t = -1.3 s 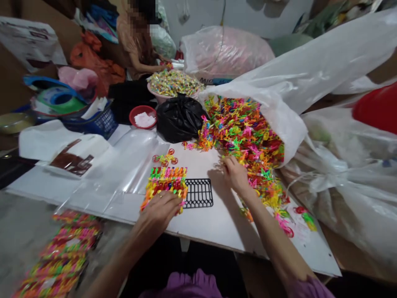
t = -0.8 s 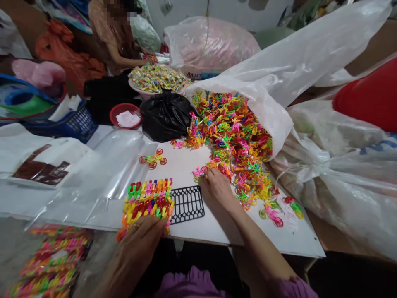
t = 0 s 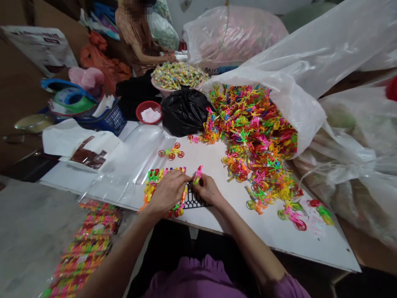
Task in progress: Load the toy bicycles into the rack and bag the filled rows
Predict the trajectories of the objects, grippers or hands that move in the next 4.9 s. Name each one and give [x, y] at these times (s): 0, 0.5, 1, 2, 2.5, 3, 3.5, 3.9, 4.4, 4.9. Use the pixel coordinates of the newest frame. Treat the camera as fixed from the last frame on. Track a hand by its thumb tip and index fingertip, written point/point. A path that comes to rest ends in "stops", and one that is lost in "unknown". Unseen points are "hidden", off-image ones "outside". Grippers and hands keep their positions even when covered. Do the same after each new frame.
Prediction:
black plastic grid rack: [176, 195] [182, 188] [184, 193] [175, 188] [174, 190] [174, 190] [174, 190] [174, 190] [176, 187] [177, 188]
pink toy bicycle: [198, 175] [193, 165] [181, 167] stops
orange and pink toy bicycle: hidden hidden hidden [203, 157] [191, 163] [200, 167] [200, 175] [194, 178] [198, 188] [190, 196]
left hand: [188, 179]/[191, 179] [192, 179]/[193, 177] [189, 184]/[192, 182] [183, 177]/[184, 177] [197, 155]/[195, 154] [194, 169]/[189, 152] [199, 182]/[201, 172] [202, 183]/[201, 177] [179, 203]/[183, 196] [190, 207]/[193, 198]
right hand: [193, 180]/[192, 180] [191, 184]/[187, 181] [236, 154]/[234, 155] [209, 156]/[207, 156] [200, 165]/[199, 164] [202, 180]/[206, 181] [195, 190]/[203, 194] [191, 193]/[198, 196] [190, 195]/[187, 192] [191, 204]/[186, 200]

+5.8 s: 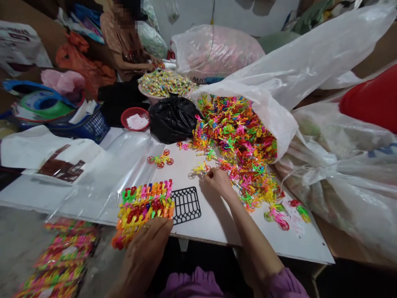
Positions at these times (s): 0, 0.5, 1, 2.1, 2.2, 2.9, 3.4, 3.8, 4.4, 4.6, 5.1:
yellow toy bicycle: [200, 171] [185, 189] [173, 183] stops
green toy bicycle: [211, 155] [211, 155] [211, 155] [196, 170] [195, 169] [181, 215] [179, 214] [179, 211] [180, 209] [177, 212] [177, 212]
left hand: [165, 229]/[174, 220] [166, 191]/[169, 185] [176, 190]/[175, 186] [173, 197]/[179, 193] [172, 198]/[178, 193] [178, 232]/[178, 219] [183, 229]/[187, 226] [176, 220]/[180, 209] [169, 193]/[171, 191] [174, 196]/[173, 187] [179, 195]/[180, 195]
right hand: [205, 176]/[207, 179] [177, 194]/[178, 196] [177, 193]/[173, 192] [198, 174]/[201, 175] [195, 175]/[198, 177] [181, 226]/[179, 224] [187, 226]/[185, 225] [182, 219]/[183, 220] [183, 220]/[179, 219] [197, 207]/[190, 201] [228, 178]/[231, 180]

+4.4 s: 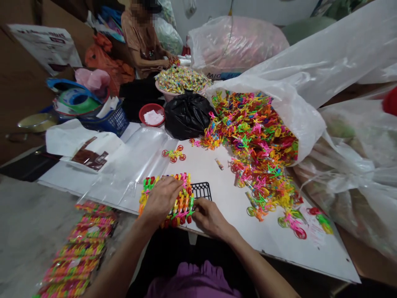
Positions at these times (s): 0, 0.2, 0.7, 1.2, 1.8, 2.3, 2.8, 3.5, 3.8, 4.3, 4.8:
orange toy bicycle with red wheels: hidden hidden hidden [228, 163] [220, 182] [233, 218] [233, 218] hidden hidden hidden hidden
pink toy bicycle with red wheels: hidden hidden hidden hidden [221, 151] [224, 168] [229, 205] [195, 182] [194, 180] stops
left hand: [181, 187]/[183, 185] [186, 190]/[185, 182] [191, 190]/[192, 190] [194, 177]/[194, 166] [231, 162]/[229, 152] [227, 169]/[226, 166] [185, 184]/[185, 178] [196, 191]/[195, 177] [197, 190]/[195, 179] [194, 188]/[196, 185] [197, 191]/[195, 187]
right hand: [193, 214]/[189, 213] [208, 203]/[201, 196] [240, 177]/[243, 179] [241, 163]/[241, 164] [238, 157]/[238, 157] [230, 174]/[226, 173] [224, 215]/[223, 218] [194, 191]/[190, 190] [193, 189]/[191, 188] [188, 189]/[188, 187] [240, 194]/[242, 195]

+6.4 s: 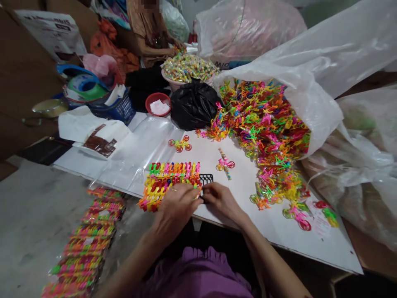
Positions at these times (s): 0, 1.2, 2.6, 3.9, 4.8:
black plastic grid rack: [179, 185] [177, 187] [188, 184] [183, 185] [182, 185]
pink toy bicycle: [225, 164] [205, 170] [211, 167] stops
green toy bicycle with blue wheels: hidden hidden hidden [226, 192] [216, 187]
left hand: [195, 195]/[197, 189] [204, 185]/[197, 174] [212, 180]/[214, 174] [206, 172]/[207, 169] [202, 202]/[206, 198]
right hand: [206, 190]/[205, 189] [201, 179]/[199, 176] [242, 131]/[240, 129] [209, 190]/[210, 189] [222, 188]/[219, 186]

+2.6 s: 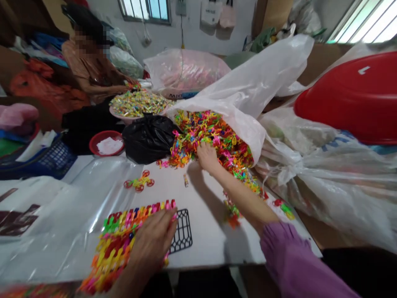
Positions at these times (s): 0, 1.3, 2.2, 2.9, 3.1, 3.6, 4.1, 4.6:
green toy bicycle with blue wheels: hidden [189, 233] [174, 234] [164, 249] stops
green toy bicycle with red wheels: hidden hidden hidden [208, 201] [206, 196] [182, 205] [181, 206] [188, 204]
left hand: [176, 220]/[178, 211] [168, 213]/[170, 208] [169, 253]/[174, 244] [169, 254]/[173, 246] [170, 255]/[172, 242] [165, 226]/[167, 216] [183, 216]/[180, 205] [174, 213]/[171, 206]
right hand: [202, 154]/[200, 153] [177, 231]/[179, 228] [193, 223]/[190, 221] [211, 216]/[208, 213] [209, 205]/[211, 204] [186, 214]/[187, 212] [182, 214]/[183, 209] [188, 214]/[187, 209]

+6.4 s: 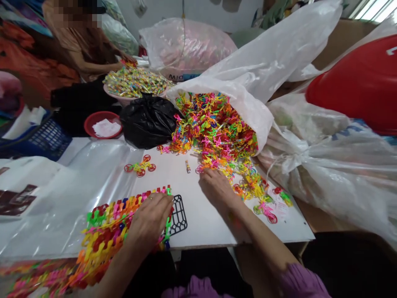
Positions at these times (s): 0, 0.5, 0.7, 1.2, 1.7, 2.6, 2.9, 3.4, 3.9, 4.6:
black plastic grid rack: [136, 224] [137, 220] [140, 221] [139, 225] [140, 219] [139, 219] [138, 221] [138, 225] [140, 225] [143, 218]
orange toy bicycle with purple wheel: hidden hidden hidden [187, 168] [196, 194] [177, 216] stops
left hand: [172, 204]/[175, 200] [172, 200]/[173, 196] [172, 200]/[173, 197] [173, 207]/[176, 204] [171, 194]/[172, 190] [182, 231]/[180, 223] [180, 227]/[177, 230] [176, 236]/[180, 230] [126, 215]/[117, 202] [172, 235]/[167, 222]
right hand: [206, 182]/[202, 180] [221, 208]/[218, 197] [212, 181]/[214, 178] [196, 171]/[197, 171] [182, 210]/[184, 209] [177, 226]/[176, 225] [177, 225]/[176, 225] [192, 197]/[188, 195] [204, 201]/[198, 200] [195, 207]/[195, 205]

